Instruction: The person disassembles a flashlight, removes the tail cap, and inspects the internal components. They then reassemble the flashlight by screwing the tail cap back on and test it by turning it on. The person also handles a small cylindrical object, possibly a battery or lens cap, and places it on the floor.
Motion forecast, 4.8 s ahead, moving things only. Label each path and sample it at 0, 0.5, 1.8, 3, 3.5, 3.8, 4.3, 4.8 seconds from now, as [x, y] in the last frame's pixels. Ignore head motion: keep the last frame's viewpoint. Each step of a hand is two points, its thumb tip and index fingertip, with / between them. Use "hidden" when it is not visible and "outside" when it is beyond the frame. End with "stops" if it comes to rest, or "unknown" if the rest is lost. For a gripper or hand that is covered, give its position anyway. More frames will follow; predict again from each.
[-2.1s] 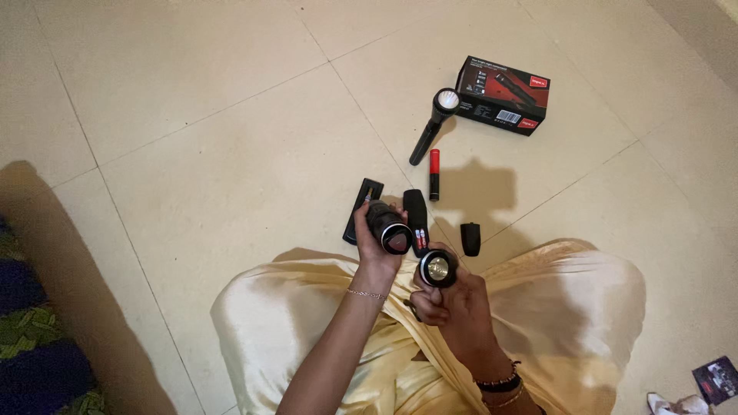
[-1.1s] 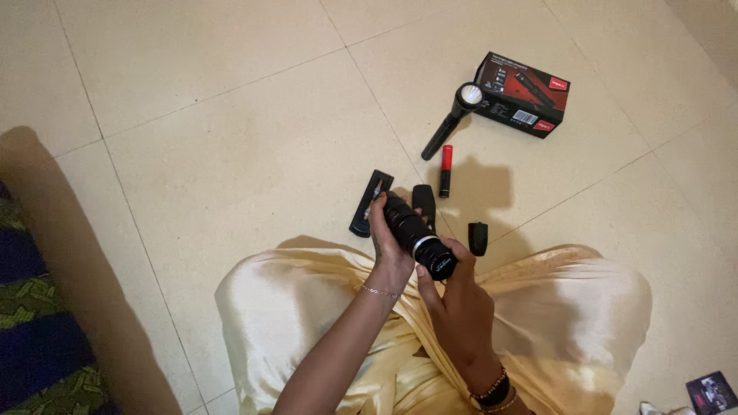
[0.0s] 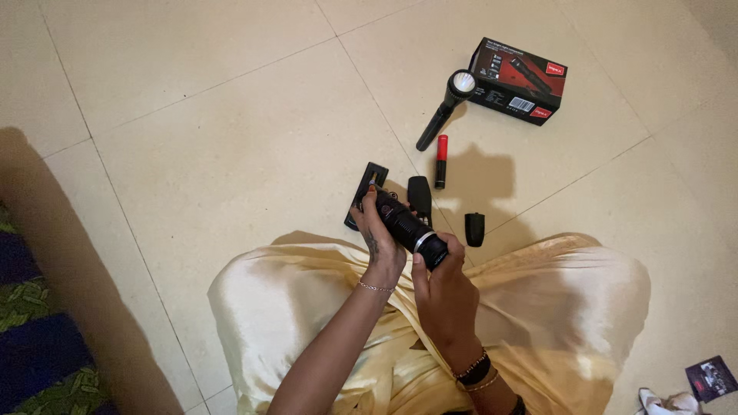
black tail cap with lanyard: [434, 251] [437, 251] [438, 254] [436, 267] [437, 268] [437, 268] [439, 266] [436, 260]
left hand: [371, 189]/[373, 194] [371, 190]/[370, 197] [383, 190]/[377, 191] [412, 199]/[395, 177] [408, 197]/[390, 177] [407, 197]/[388, 178] [395, 188]/[378, 177] [379, 185]/[368, 182]
right hand: [418, 255]/[441, 236] [423, 258]/[447, 237] [423, 258]/[448, 239] [445, 254]/[429, 271] [447, 256]/[438, 283] [445, 257]/[421, 261] [445, 254]/[429, 272] [445, 253]/[440, 284]

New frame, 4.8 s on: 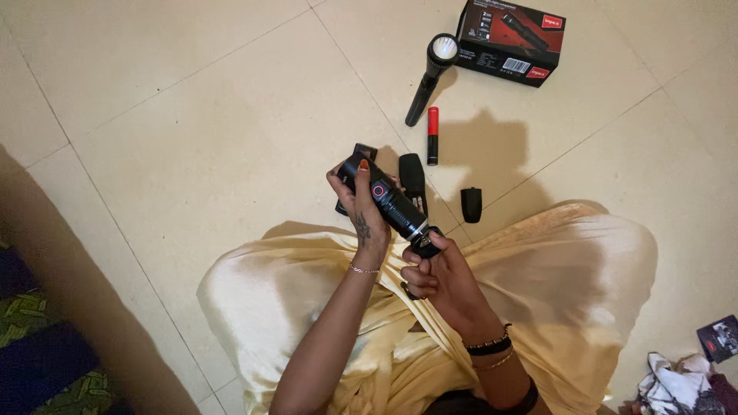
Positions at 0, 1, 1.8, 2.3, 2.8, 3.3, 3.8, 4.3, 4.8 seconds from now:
large black flashlight body: [383, 196] [381, 200] [385, 201] [401, 206] [416, 216] [423, 215] [422, 212] [432, 213] [443, 217]
black tail cap with lanyard: [427, 242] [435, 238] [440, 260] [432, 256] [442, 258] [451, 256] [451, 255] [459, 251] [468, 249]
blue and black battery pack: hidden hidden hidden [426, 231] [443, 244] [450, 241] [447, 236] [439, 233] [446, 229]
left hand: [363, 166]/[353, 164] [356, 169]/[356, 172] [357, 168]/[362, 170] [367, 172]/[382, 175] [386, 178]/[399, 183] [390, 182]/[413, 185] [385, 183]/[415, 185] [403, 180]/[440, 190] [426, 185]/[452, 202]
right hand: [436, 234]/[432, 266] [440, 235]/[430, 243] [441, 242]/[431, 242] [412, 254]/[437, 205] [415, 248]/[436, 210] [423, 245]/[442, 209] [422, 245]/[441, 203] [426, 250]/[445, 204] [431, 247]/[454, 204]

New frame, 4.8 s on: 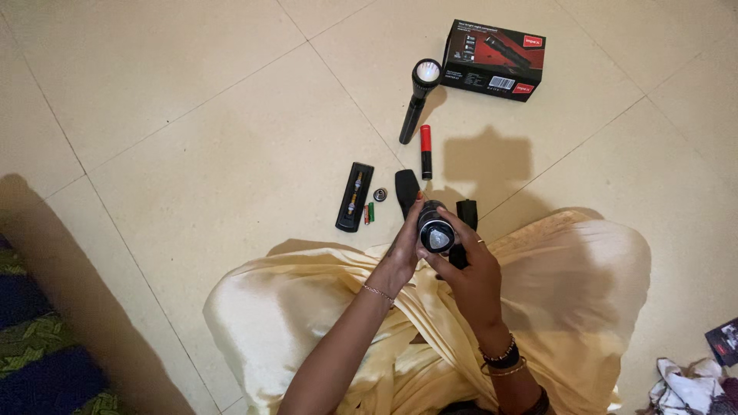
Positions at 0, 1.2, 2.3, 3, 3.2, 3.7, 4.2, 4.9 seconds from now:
large black flashlight body: [435, 227] [435, 225] [428, 226] [399, 216] [395, 214] [392, 211] stops
black tail cap with lanyard: [458, 256] [460, 254] [455, 258] [468, 250] [495, 249] [439, 249] [429, 247] [545, 170]
blue and black battery pack: [438, 239] [444, 238] [436, 244] [408, 232] [403, 229] [400, 226] stops
left hand: [418, 197]/[445, 213] [415, 197]/[434, 203] [407, 197]/[428, 202] [376, 189]/[397, 194] [371, 187]/[392, 192] [368, 187]/[390, 190] [366, 187]/[388, 190] [365, 186]/[383, 190]
right hand: [422, 256]/[442, 213] [427, 253]/[444, 211] [421, 259]/[436, 214] [452, 244]/[453, 219] [507, 226]/[490, 214] [445, 240]/[432, 234] [444, 233]/[429, 236] [569, 164]/[552, 155]

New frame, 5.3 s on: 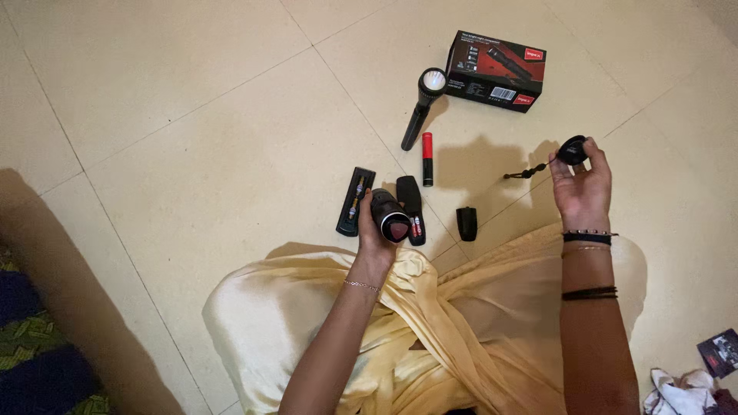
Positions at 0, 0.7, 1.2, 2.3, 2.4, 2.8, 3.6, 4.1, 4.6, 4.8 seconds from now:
large black flashlight body: [390, 216] [391, 215] [393, 216] [395, 213] [396, 213] [393, 212] [400, 215] [401, 208] [417, 204] [421, 204]
black tail cap with lanyard: [572, 151] [508, 155] [460, 183] [448, 198] stops
blue and black battery pack: [398, 231] [399, 229] [402, 229] [405, 228] [405, 227] [403, 226] [413, 226] hidden hidden hidden
left hand: [367, 192]/[385, 195] [367, 190]/[387, 195] [368, 191]/[389, 194] [371, 190]/[387, 191] [370, 189]/[389, 191] [369, 188]/[387, 190] [371, 191]/[387, 195] [377, 188]/[364, 191] [423, 195]/[386, 177] [433, 202]/[391, 176]
right hand: [588, 143]/[587, 139] [503, 154]/[515, 143] [449, 188]/[464, 163] [441, 209]/[446, 187] [441, 208]/[446, 187] [440, 206]/[448, 187] [428, 205]/[411, 195] [451, 209]/[427, 207] [474, 209]/[453, 210] [481, 209]/[458, 214]

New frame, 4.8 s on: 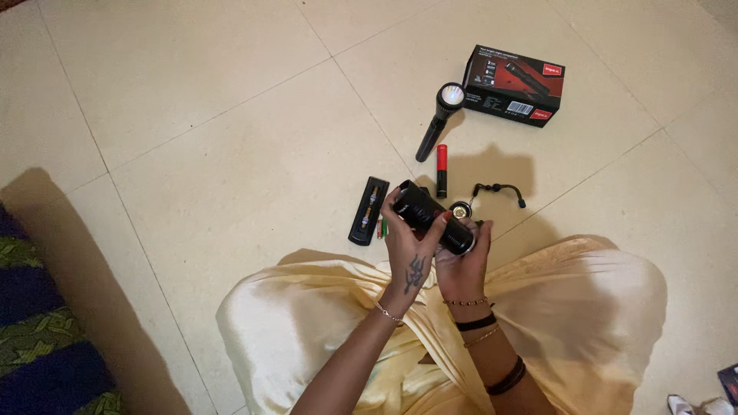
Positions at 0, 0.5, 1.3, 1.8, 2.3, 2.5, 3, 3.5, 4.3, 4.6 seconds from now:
large black flashlight body: [431, 217] [433, 217] [435, 217] [437, 219] [432, 218] [434, 217] [431, 217] [427, 217] [382, 198] [375, 201]
left hand: [444, 215]/[403, 189] [460, 225]/[413, 193] [462, 230]/[421, 196] [464, 234]/[425, 199] [460, 230]/[418, 197] [462, 231]/[420, 198] [460, 229]/[416, 197] [456, 228]/[410, 197] [354, 186]/[368, 182] [353, 183]/[384, 180]
right hand: [491, 223]/[468, 228] [474, 221]/[450, 215] [474, 221]/[455, 217] [470, 225]/[449, 211] [463, 223]/[440, 213] [464, 223]/[437, 211] [462, 223]/[437, 212] [462, 227]/[447, 221] [469, 223]/[455, 221] [459, 219]/[445, 223]

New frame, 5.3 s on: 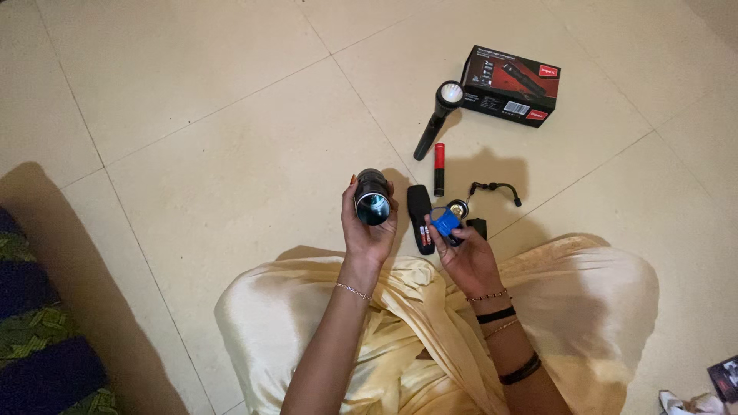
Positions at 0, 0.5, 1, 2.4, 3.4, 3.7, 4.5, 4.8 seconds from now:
large black flashlight body: [371, 198] [370, 202] [370, 204] [368, 203] [402, 208] [409, 213] stops
blue and black battery pack: [450, 227] [458, 235] [441, 258] [488, 206] stops
left hand: [352, 180]/[369, 178] [350, 185]/[367, 181] [350, 186]/[366, 184] [348, 184]/[366, 182] [381, 186]/[407, 187] [391, 189]/[414, 194] stops
right hand: [456, 229]/[446, 211] [456, 247]/[469, 223] [428, 266]/[433, 244] [483, 211]/[492, 198] [453, 215]/[469, 163] [415, 243]/[418, 188] [414, 241]/[415, 193] [414, 240]/[416, 194]

